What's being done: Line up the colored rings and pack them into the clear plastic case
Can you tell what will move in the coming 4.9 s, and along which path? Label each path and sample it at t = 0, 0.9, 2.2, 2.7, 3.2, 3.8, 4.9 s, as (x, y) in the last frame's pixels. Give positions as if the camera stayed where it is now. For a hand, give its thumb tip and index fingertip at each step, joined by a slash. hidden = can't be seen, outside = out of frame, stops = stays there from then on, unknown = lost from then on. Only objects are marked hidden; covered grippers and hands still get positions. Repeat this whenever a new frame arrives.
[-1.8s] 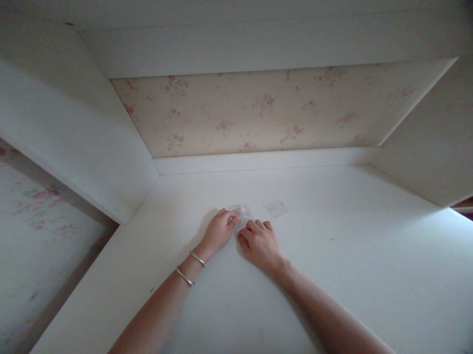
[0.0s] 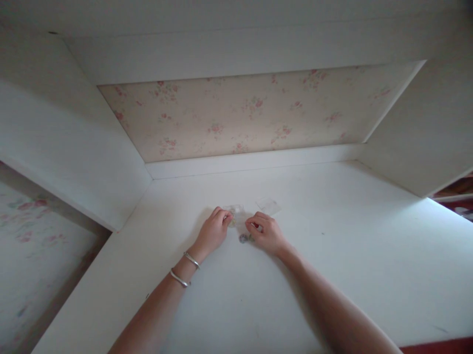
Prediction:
yellow ring: (232, 222) (234, 227) (233, 232) hidden hidden hidden hidden
left hand: (230, 217)/(231, 219) (230, 229)/(232, 230) (230, 233)/(234, 234) (244, 247)/(244, 243) (245, 244)/(246, 245) (240, 223)/(241, 222) (235, 239)/(237, 240)
right hand: (250, 225)/(246, 228) (246, 237)/(241, 241) (244, 216)/(240, 215) (256, 212)/(252, 213) (251, 220)/(249, 222) (249, 221)/(247, 222) (245, 239)/(243, 243)

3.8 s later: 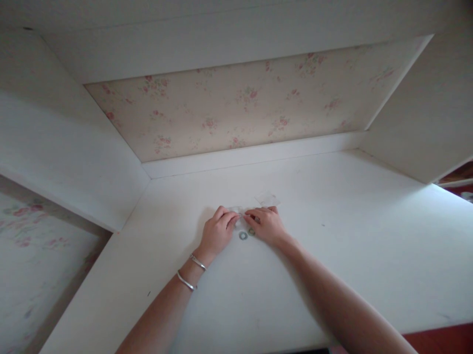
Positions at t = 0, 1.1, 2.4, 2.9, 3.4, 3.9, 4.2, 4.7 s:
left hand: (236, 218)/(238, 217) (232, 235)/(234, 235) (231, 220)/(234, 220) (233, 210)/(235, 212) (222, 224)/(226, 223) (224, 227)/(228, 227) (237, 240)/(240, 239) (240, 242)/(242, 245)
right hand: (246, 216)/(245, 217) (242, 235)/(241, 238) (243, 239)/(242, 241) (246, 238)/(248, 243) (241, 240)/(242, 241) (242, 234)/(240, 239) (248, 217)/(245, 219) (247, 208)/(244, 209)

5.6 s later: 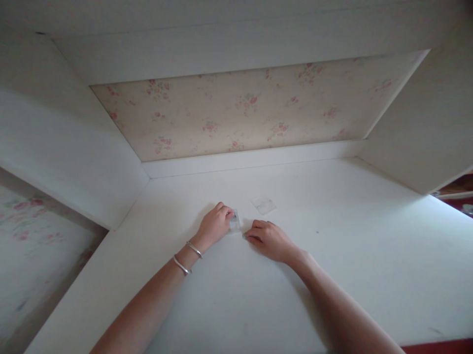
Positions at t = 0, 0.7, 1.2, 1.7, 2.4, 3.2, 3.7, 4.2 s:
left hand: (232, 213)/(232, 216) (234, 245)/(236, 247) (245, 241)/(246, 242) (246, 244)/(244, 243) (239, 235)/(240, 238) (223, 226)/(224, 225) (217, 225)/(218, 222) (216, 224)/(219, 222)
right hand: (250, 237)/(247, 241) (238, 225)/(234, 225) (251, 221)/(248, 222) (251, 226)/(246, 229) (249, 231)/(245, 234) (249, 243)/(248, 247) (235, 224)/(234, 227) (240, 229)/(234, 228)

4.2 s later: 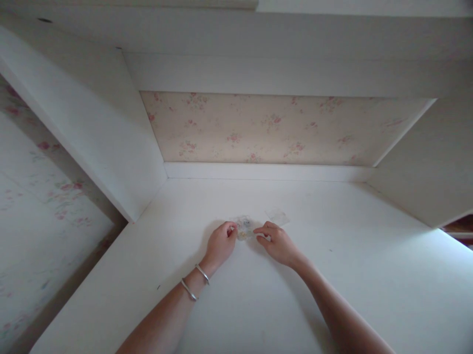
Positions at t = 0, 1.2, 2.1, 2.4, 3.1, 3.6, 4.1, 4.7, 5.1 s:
clear plastic case: (246, 227) (247, 231) (249, 236) (249, 236) (253, 233) (251, 233) (250, 234) stops
clear plastic lid: (277, 217) (275, 217) (259, 231) (257, 233) (254, 228) (251, 229) (250, 231) stops
left hand: (236, 229)/(237, 227) (238, 231)/(238, 223) (258, 251)/(247, 218) (257, 248)/(248, 218) (246, 237)/(245, 219) (247, 239)/(246, 224) (244, 234)/(244, 228) (245, 235)/(247, 224) (244, 236)/(246, 223)
right hand: (260, 236)/(253, 234) (275, 224)/(278, 217) (273, 227)/(261, 223) (273, 228)/(259, 227) (265, 234)/(265, 223) (262, 236)/(258, 229) (260, 237)/(257, 229) (260, 239)/(256, 235) (261, 241)/(258, 226)

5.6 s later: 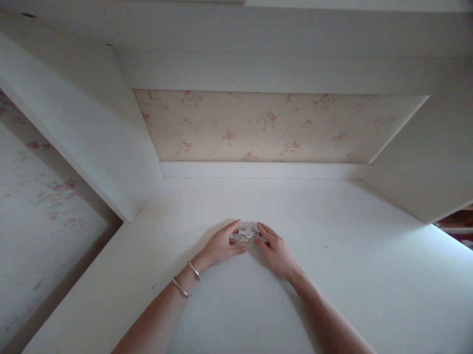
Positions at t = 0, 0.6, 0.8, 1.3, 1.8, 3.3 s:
clear plastic case: (247, 235) (247, 235) (246, 236) (246, 236) (247, 237) (342, 216)
clear plastic lid: (247, 232) (247, 233) (246, 234) (246, 233) (247, 234) (342, 213)
left hand: (245, 248)/(241, 221) (245, 248)/(241, 223) (244, 249)/(241, 223) (245, 251)/(243, 226) (246, 252)/(244, 225) (246, 247)/(248, 236)
right hand: (257, 239)/(254, 224) (253, 246)/(254, 226) (253, 248)/(254, 226) (253, 248)/(252, 228) (251, 244)/(254, 227) (335, 215)/(340, 209)

